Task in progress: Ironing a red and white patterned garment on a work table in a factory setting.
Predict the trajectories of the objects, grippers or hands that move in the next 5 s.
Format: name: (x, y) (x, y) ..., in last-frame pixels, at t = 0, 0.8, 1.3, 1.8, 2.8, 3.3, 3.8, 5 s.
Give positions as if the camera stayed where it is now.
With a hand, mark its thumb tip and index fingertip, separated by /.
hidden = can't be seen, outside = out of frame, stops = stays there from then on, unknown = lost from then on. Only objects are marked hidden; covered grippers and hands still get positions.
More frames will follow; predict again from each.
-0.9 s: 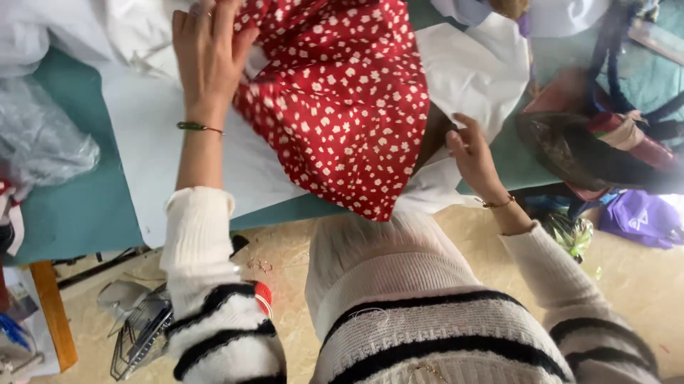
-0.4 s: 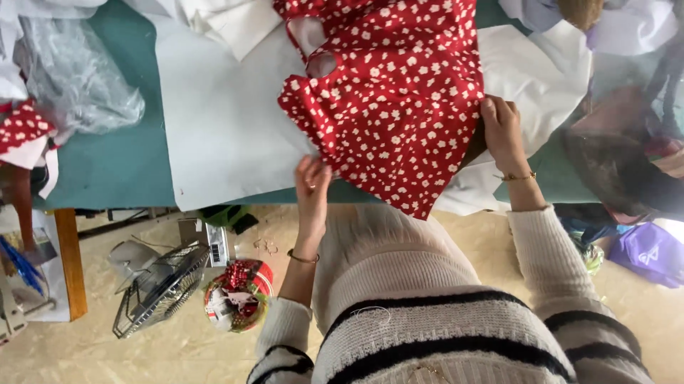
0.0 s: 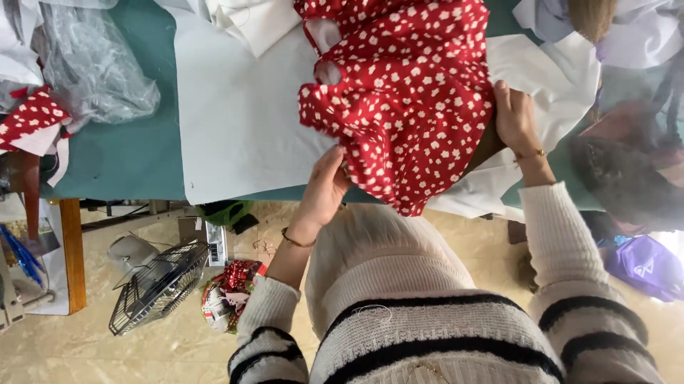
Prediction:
red garment with white floral pattern: (398, 96) (428, 93) (424, 119) (567, 41) (477, 85) (492, 59) (488, 71) (489, 83)
left hand: (340, 150)/(350, 141) (374, 165)/(377, 171) (364, 75)/(390, 77) outside (349, 96)/(326, 96) (336, 24)/(342, 36) (350, 106)/(340, 103) (392, 167)/(394, 129)
right hand: (498, 81)/(494, 113) (556, 109)/(546, 95) (545, 144)/(507, 140) (636, 105)/(626, 77) (568, 91)/(535, 88) (626, 80)/(604, 58) (578, 106)/(561, 95) (470, 164)/(470, 130)

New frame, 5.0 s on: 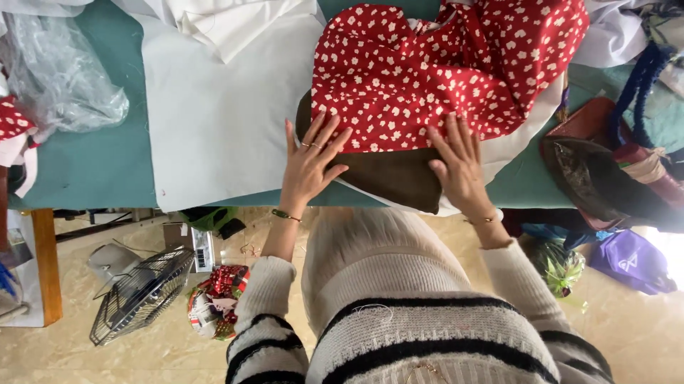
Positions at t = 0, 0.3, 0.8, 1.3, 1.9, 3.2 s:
steam iron with red handle: (620, 179) (612, 175) (531, 183) (286, 161) (374, 162) (441, 193)
left hand: (354, 165)/(354, 128) (315, 153)/(304, 131) (301, 152)/(298, 144) (253, 174)/(248, 169) (238, 171)/(234, 170) (291, 132)/(291, 119)
right hand: (432, 161)/(431, 127) (594, 159)/(644, 130) (544, 164)/(554, 130) (294, 150)/(306, 118) (384, 168)/(397, 139) (423, 199)/(434, 170)

